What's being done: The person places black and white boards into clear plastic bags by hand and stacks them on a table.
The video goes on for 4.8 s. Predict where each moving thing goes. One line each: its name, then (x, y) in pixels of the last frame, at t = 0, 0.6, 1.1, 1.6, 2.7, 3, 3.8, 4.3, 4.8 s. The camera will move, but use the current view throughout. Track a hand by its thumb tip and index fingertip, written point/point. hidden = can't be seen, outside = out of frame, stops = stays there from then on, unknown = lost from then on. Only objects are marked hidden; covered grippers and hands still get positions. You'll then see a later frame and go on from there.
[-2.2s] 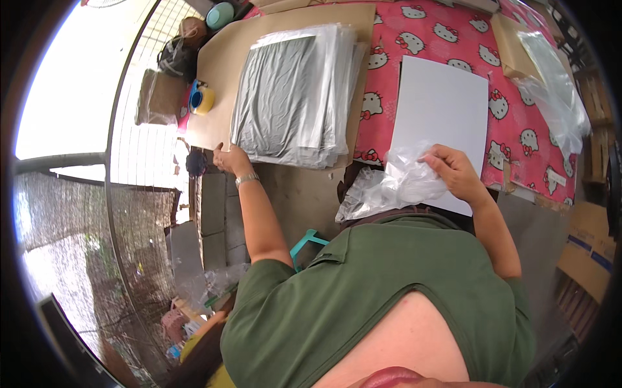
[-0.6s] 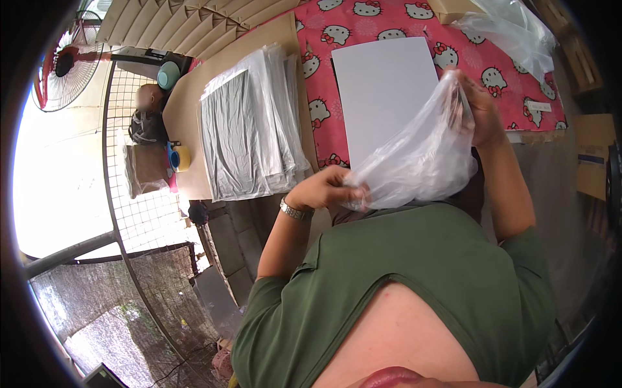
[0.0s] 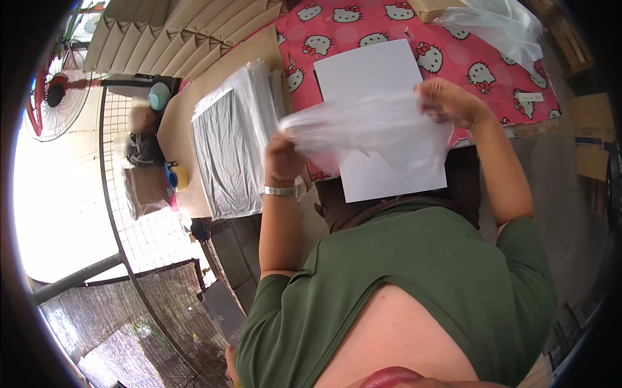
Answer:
clear plastic bag: (371, 131) (366, 64) (356, 37) (477, 240) (403, 255) (369, 114) (209, 141) (238, 148) (238, 148)
black and white board: (377, 112) (377, 112) (383, 109) (399, 193) (396, 252) (364, 115) (210, 141) (238, 148) (238, 148)
left hand: (299, 136)/(313, 126) (300, 72)/(309, 68) (280, 52)/(286, 55) (229, 195)/(225, 204) (341, 205)/(340, 187) (339, 164)/(343, 163) (220, 207)/(216, 205) (216, 214)/(214, 213) (271, 171)/(269, 162)
right hand: (420, 90)/(419, 101) (406, 41)/(401, 37) (404, 16)/(403, 19) (510, 148)/(485, 118) (456, 203)/(437, 180) (428, 145)/(421, 134) (273, 171)/(270, 163) (360, 96)/(358, 86) (482, 45)/(483, 34)

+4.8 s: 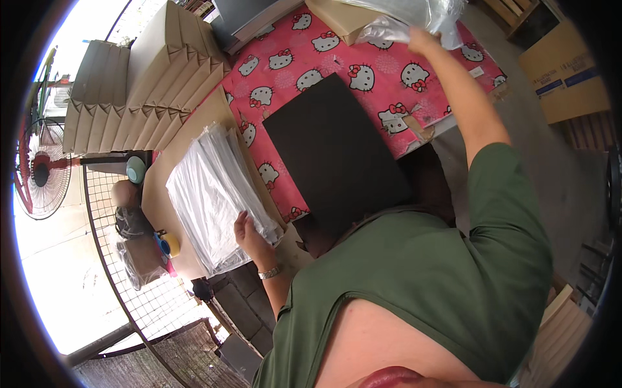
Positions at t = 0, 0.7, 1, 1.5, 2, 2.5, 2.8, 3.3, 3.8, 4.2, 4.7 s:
clear plastic bag: (398, 32) (418, 53) (404, 108) (376, 199) (351, 193) (322, 182) (333, 167) (325, 212) (320, 201) (336, 184) (323, 172)
left hand: (249, 219)/(245, 212) (301, 204)/(304, 199) (344, 212)/(331, 186) (339, 206)/(341, 195) (313, 189)/(313, 184) (294, 193)/(287, 187) (273, 194)/(283, 193) (257, 235)/(272, 221) (238, 228)/(263, 209) (279, 222)/(286, 207) (254, 204)/(260, 191)
right hand: (414, 46)/(413, 34) (431, 83)/(425, 73) (380, 168)/(379, 162) (335, 182)/(329, 178) (318, 175)/(320, 173) (305, 167)/(314, 165) (307, 189)/(316, 197) (341, 166)/(350, 175) (352, 145)/(358, 151) (358, 119)/(353, 128) (371, 93)/(356, 79)

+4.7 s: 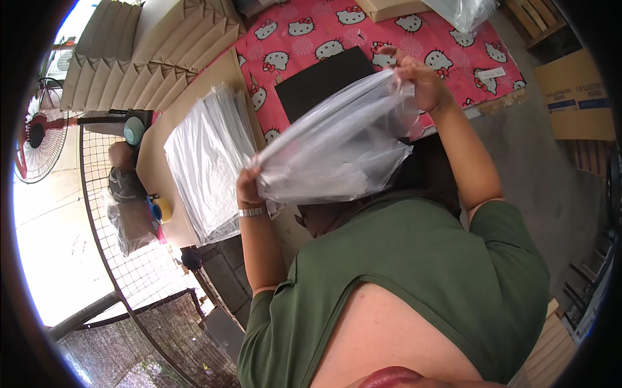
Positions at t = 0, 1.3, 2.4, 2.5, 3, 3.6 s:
clear plastic bag: (335, 144) (267, 117) (369, 213) (375, 207) (358, 178) (296, 81)
black and white board: (327, 85) (310, 107) (369, 212) (375, 207) (359, 177) (291, 66)
left hand: (256, 171)/(264, 158) (162, 112)/(168, 110) (298, 144)/(301, 150) (293, 146)/(291, 146) (285, 192)/(284, 182) (294, 148)/(293, 143)
right hand: (396, 68)/(382, 53) outside (399, 111)/(397, 106) (402, 108)/(400, 100) (401, 143)/(383, 134) (376, 104)/(370, 91)

